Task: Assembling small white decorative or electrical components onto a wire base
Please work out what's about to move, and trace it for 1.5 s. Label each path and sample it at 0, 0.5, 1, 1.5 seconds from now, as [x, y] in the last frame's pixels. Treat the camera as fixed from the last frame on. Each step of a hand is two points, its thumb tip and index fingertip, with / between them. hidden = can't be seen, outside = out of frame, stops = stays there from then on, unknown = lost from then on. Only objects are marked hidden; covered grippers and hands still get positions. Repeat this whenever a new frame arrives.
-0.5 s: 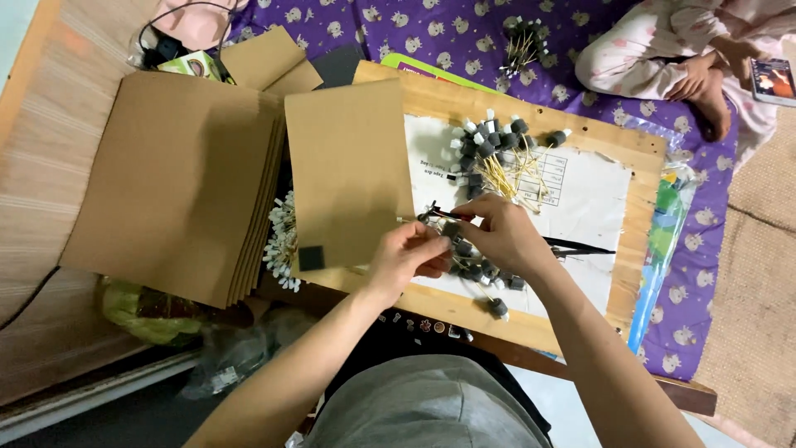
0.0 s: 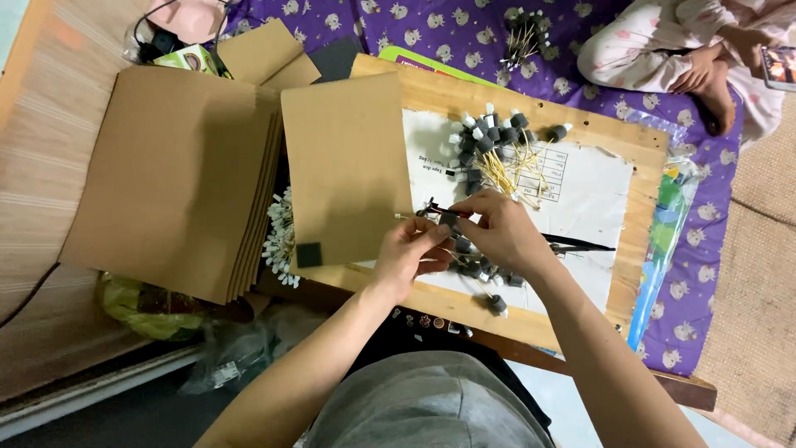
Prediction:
white-tipped cotton swab: [413, 219] [410, 221] [442, 224] [443, 232]
small dark gray foam square: [448, 220] [447, 215] [457, 228] [461, 234]
left hand: [450, 227]/[438, 232] [431, 212]/[450, 244] [459, 242]/[463, 212] [459, 249]/[460, 195]
right hand: [460, 224]/[454, 210] [456, 212]/[461, 210] [474, 232]/[473, 231] [471, 242]/[469, 238]

